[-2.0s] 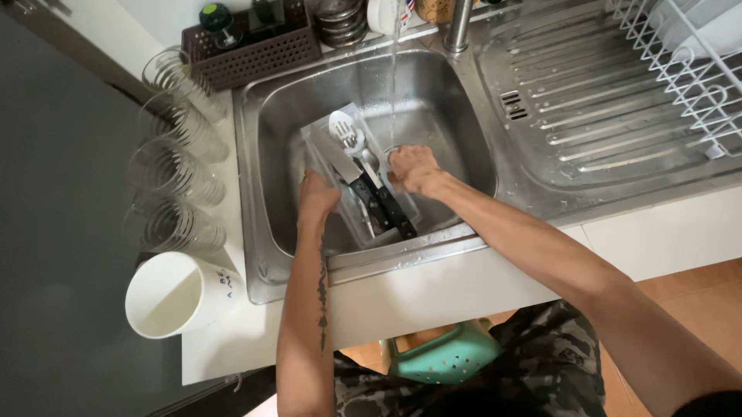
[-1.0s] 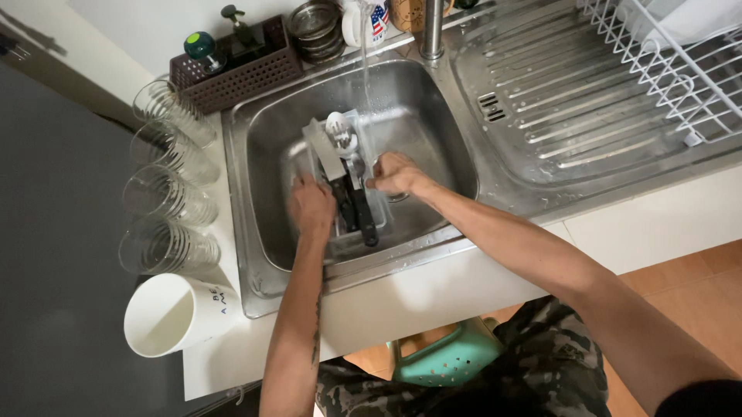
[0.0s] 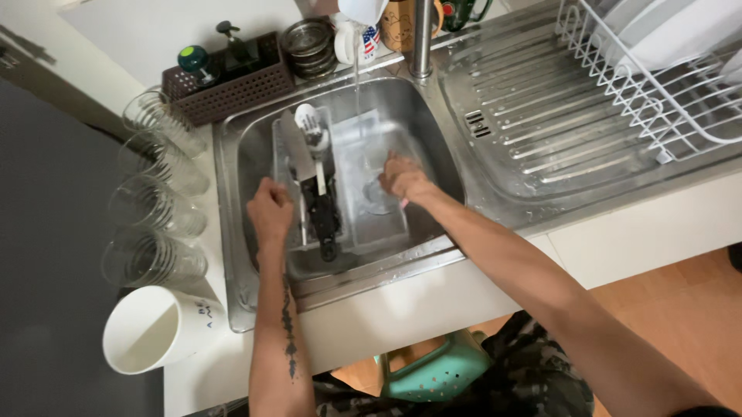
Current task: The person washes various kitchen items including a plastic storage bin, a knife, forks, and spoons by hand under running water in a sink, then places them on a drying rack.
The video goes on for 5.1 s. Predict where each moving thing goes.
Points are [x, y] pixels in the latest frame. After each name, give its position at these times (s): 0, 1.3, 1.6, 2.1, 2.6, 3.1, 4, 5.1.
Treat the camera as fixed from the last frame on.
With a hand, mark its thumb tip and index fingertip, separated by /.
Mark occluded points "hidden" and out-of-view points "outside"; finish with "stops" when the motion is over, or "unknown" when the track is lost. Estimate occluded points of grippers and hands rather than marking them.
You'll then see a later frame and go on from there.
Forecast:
large clear plastic bin: [369, 183] [380, 155] [364, 137] [348, 128] [360, 152] [379, 167] [377, 166] [304, 123]
small clear tray of knives and cutlery: [307, 183] [303, 205] [283, 211] stops
slotted spoon with black handle: [320, 180] [306, 203] [259, 180] stops
left hand: [279, 190]/[278, 193] [284, 177]/[272, 172] [334, 134]/[323, 141] [322, 140]/[314, 144] [301, 140]/[297, 160] [321, 154]/[337, 175] [319, 153]/[325, 165] [264, 155]/[237, 156]
right hand: [377, 182]/[391, 170] [411, 145]/[411, 139] [396, 126]/[398, 119] [374, 124]/[367, 105] [401, 124]/[386, 131] [402, 113]/[405, 132] [399, 120]/[401, 139] [388, 136]/[394, 129]

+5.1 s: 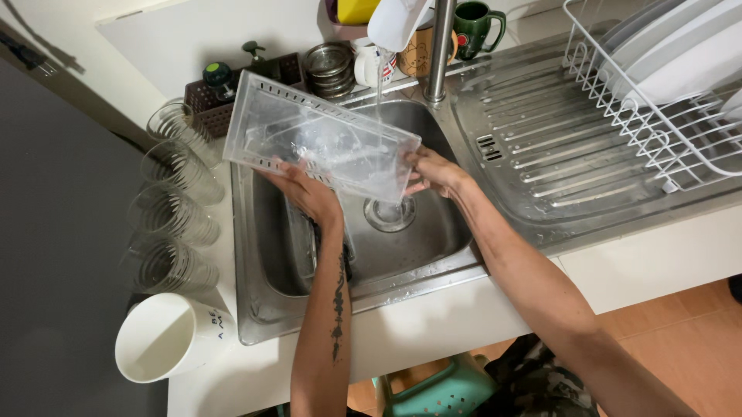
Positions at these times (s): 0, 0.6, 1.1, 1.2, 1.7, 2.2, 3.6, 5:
large clear plastic bin: [322, 139] [366, 171] [378, 173] [381, 172] [379, 181] [365, 131] [376, 143] [352, 144]
left hand: [285, 168]/[257, 168] [326, 158]/[299, 151] [365, 147]/[334, 157] [372, 147]/[342, 153] [360, 148]/[361, 152] [337, 101]/[317, 88] [343, 128]/[362, 141] [285, 150]/[292, 147]
right hand: [402, 155]/[406, 149] [386, 191]/[379, 149] [378, 182]/[395, 147] [381, 175]/[400, 148] [400, 146]/[397, 135] [389, 110]/[381, 97] [407, 133]/[403, 99] [406, 118]/[403, 131]

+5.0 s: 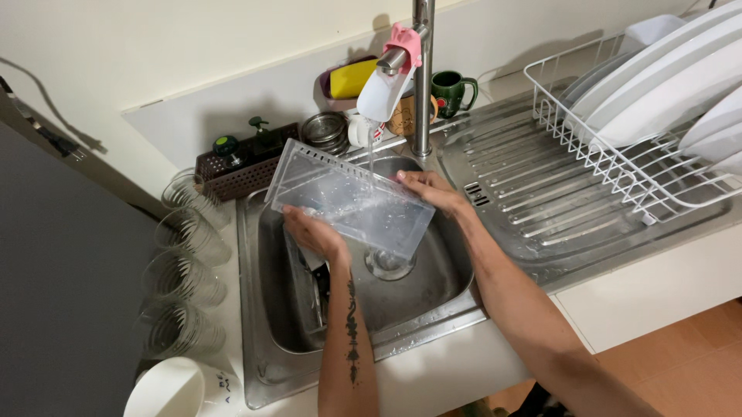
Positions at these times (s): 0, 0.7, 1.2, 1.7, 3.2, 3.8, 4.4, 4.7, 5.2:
large clear plastic bin: [350, 199] [381, 224] [385, 217] [363, 208] [363, 235] [363, 235] [379, 225] stops
left hand: [289, 210]/[296, 206] [326, 188]/[318, 181] [417, 221]/[359, 171] [347, 209]/[313, 182] [332, 182]/[364, 207] [339, 198]/[356, 211] [346, 198]/[361, 185] [336, 204]/[358, 208] [339, 185]/[345, 202]
right hand: [399, 173]/[397, 184] [393, 193]/[387, 186] [383, 183]/[383, 175] [400, 156]/[406, 154] [404, 178]/[400, 199] [398, 169]/[389, 194] [402, 157]/[397, 152] [409, 151]/[397, 152] [396, 174]/[397, 182]

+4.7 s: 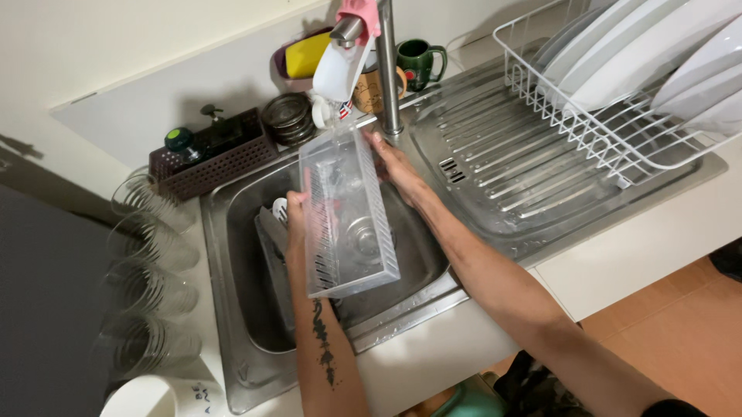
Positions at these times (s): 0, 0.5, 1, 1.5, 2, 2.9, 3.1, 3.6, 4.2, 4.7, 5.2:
large clear plastic bin: [348, 214] [346, 216] [344, 201] [313, 174] [332, 183] [360, 207] [362, 204] [341, 208] [285, 193] [240, 228] [385, 256]
left hand: [304, 195]/[329, 196] [303, 175]/[314, 192] [309, 181]/[286, 160] [278, 181]/[261, 170] [284, 177]/[288, 185] [286, 175]/[305, 186] [292, 180]/[312, 195] [309, 190]/[317, 184] [260, 191]/[273, 186] [268, 183]/[282, 172] [317, 192]/[326, 190]
right hand: [375, 132]/[364, 134] [365, 157]/[368, 164] [353, 166]/[363, 171] [351, 176]/[347, 170] [379, 137]/[354, 150] [339, 149]/[344, 178] [371, 160]/[374, 181] [334, 195]/[346, 168] [336, 244]/[290, 196] [323, 259]/[264, 232] [445, 246]/[416, 199]

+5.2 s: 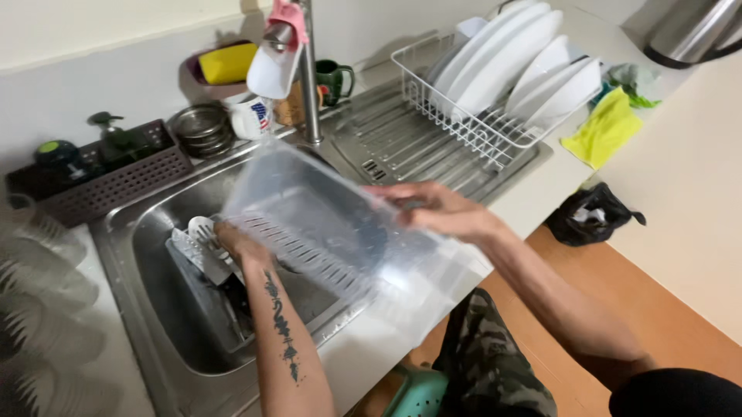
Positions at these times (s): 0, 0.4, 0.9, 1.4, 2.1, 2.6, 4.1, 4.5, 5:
large clear plastic bin: [348, 237] [412, 163] [406, 159] [408, 153] [418, 146] stops
slotted spoon with black handle: [226, 261] [226, 261] [226, 261] [226, 261] [226, 261] [226, 261] [307, 204] [303, 216] [328, 233]
left hand: [235, 213]/[244, 211] [235, 220]/[237, 227] [253, 223]/[247, 224] [258, 225]/[247, 224] [263, 230]/[251, 226] [236, 217]/[229, 214] [308, 210]/[302, 223] [309, 215]/[310, 222] [285, 226]/[289, 250]
right hand: [397, 221]/[360, 191] [437, 144]/[452, 145] [440, 150]/[432, 132] [402, 186]/[397, 169] [416, 170]/[411, 153] [341, 212]/[348, 207] [287, 201]/[285, 181] [292, 194]/[297, 178] [297, 217]/[294, 177]

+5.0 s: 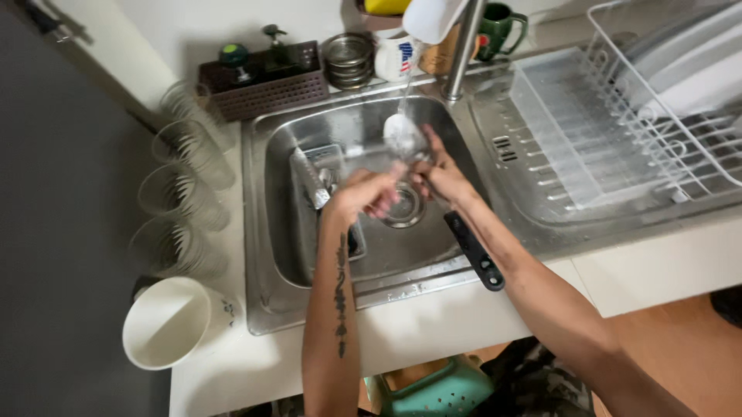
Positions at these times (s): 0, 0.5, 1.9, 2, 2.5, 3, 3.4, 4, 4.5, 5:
slotted spoon with black handle: [441, 197] [404, 169] [446, 133] [441, 132] [417, 135] [459, 133] [453, 137] [452, 128] [461, 124] [424, 127]
left hand: [401, 174]/[396, 199] [345, 134]/[346, 135] [371, 163]/[368, 161] [365, 154]/[362, 153] [337, 143]/[335, 147] [364, 169]/[370, 167] [365, 179]/[369, 175] [362, 163]/[367, 161] [372, 152]/[369, 141] [349, 141]/[354, 167]
right hand: [414, 168]/[426, 126] [405, 172]/[400, 160] [460, 116]/[457, 117] [463, 111]/[453, 119] [484, 105]/[473, 125] [532, 99]/[510, 113] [516, 98]/[498, 107] [530, 108]/[501, 115] [547, 111]/[531, 107] [487, 102]/[477, 101]

